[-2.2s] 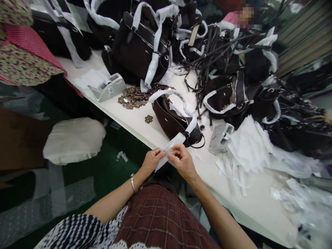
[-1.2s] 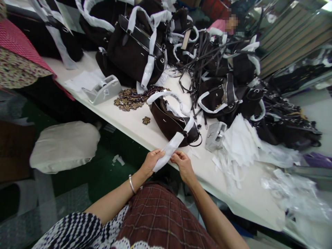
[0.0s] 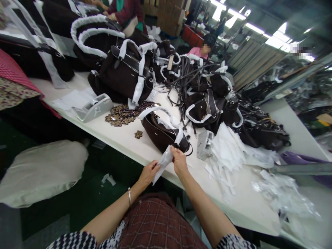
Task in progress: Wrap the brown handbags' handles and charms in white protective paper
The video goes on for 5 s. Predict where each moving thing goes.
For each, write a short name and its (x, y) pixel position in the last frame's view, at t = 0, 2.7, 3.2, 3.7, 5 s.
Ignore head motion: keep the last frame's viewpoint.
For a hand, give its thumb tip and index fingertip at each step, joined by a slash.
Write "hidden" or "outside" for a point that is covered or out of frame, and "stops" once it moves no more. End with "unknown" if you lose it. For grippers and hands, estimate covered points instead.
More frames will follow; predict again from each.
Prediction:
brown handbag with wrapped handles: (163, 135) hidden hidden hidden (134, 30)
pile of flower-shaped charms: (126, 114) (126, 114) (126, 114) (135, 118) (159, 121)

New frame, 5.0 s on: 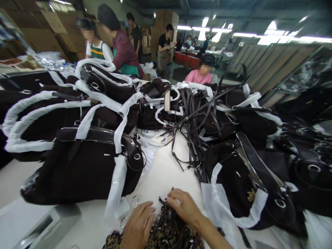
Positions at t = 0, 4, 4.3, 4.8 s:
pile of flower-shaped charms: (163, 232) outside stops

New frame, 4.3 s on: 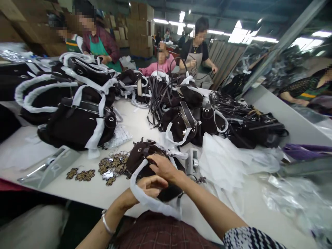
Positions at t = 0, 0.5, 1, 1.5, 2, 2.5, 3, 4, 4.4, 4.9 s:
brown handbag with open top: (153, 169) (155, 168) (157, 169) (162, 168) (162, 173) (162, 173) (165, 165) (156, 153) stops
coiled strap wrapped in white paper: hidden hidden (175, 159) (186, 148) (166, 165) (166, 163) (166, 163) hidden hidden hidden
flower-shaped bag charm: hidden hidden (204, 184) (204, 184) (204, 184) (204, 184) (204, 184) (202, 168) (201, 163) (205, 177)
left hand: (159, 191)/(164, 185) (157, 185)/(161, 172) (156, 179)/(157, 179) (163, 178)/(163, 178) (162, 177)/(161, 177) (163, 181)/(161, 179) (162, 169)/(158, 165) (171, 192)/(177, 166) (182, 197)/(182, 189) (181, 130)/(180, 131)
right hand: (154, 164)/(148, 159) (179, 166)/(169, 158) (178, 152)/(176, 150) (172, 141)/(169, 140) (164, 156)/(167, 155) (165, 152)/(167, 154) (163, 146)/(164, 142) (182, 173)/(182, 161) (181, 170)/(189, 159) (188, 174)/(187, 177)

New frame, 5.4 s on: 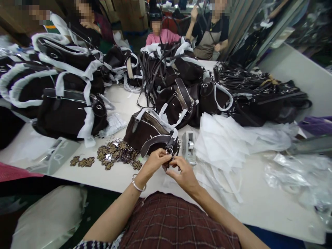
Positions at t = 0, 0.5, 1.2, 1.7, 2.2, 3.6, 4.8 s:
flower-shaped bag charm: (169, 163) (186, 177) (144, 162) (149, 156) (145, 151) (146, 161) hidden
left hand: (172, 155)/(169, 157) (171, 161)/(169, 158) (164, 157)/(165, 157) (160, 146)/(160, 149) (164, 153)/(166, 152) (161, 163)/(162, 160) unknown
right hand: (170, 170)/(172, 166) (180, 159)/(180, 159) (169, 172)/(175, 156) (179, 163)/(182, 159) (188, 147)/(185, 143) (161, 159)/(163, 161) (274, 131)/(274, 131)

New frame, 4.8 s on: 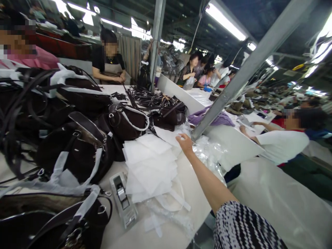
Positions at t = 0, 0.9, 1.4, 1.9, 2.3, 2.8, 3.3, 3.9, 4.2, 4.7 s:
white protective paper sheet: (168, 136) hidden hidden outside outside outside outside outside outside outside

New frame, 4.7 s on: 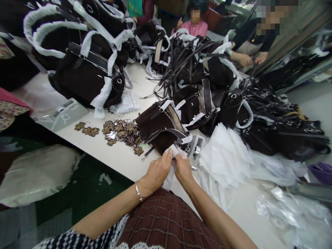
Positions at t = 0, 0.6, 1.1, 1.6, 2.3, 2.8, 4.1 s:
flower-shaped bag charm: (168, 167) (163, 174) hidden hidden (157, 177) (151, 178) (162, 177)
white protective paper sheet: (172, 165) (166, 166) (171, 164) (170, 163) (164, 164) (161, 170) (164, 165)
left hand: (164, 161)/(171, 150) (160, 150)/(160, 153) (175, 154)/(172, 156) (174, 155)/(170, 156) (173, 154)/(172, 154) (170, 155)/(171, 154) (173, 158)/(172, 154)
right hand: (174, 149)/(173, 148) (174, 148)/(172, 149) (175, 148)/(172, 147) (178, 149)/(175, 155) (172, 154)/(169, 155) (168, 155)/(171, 154) (198, 160)/(195, 164)

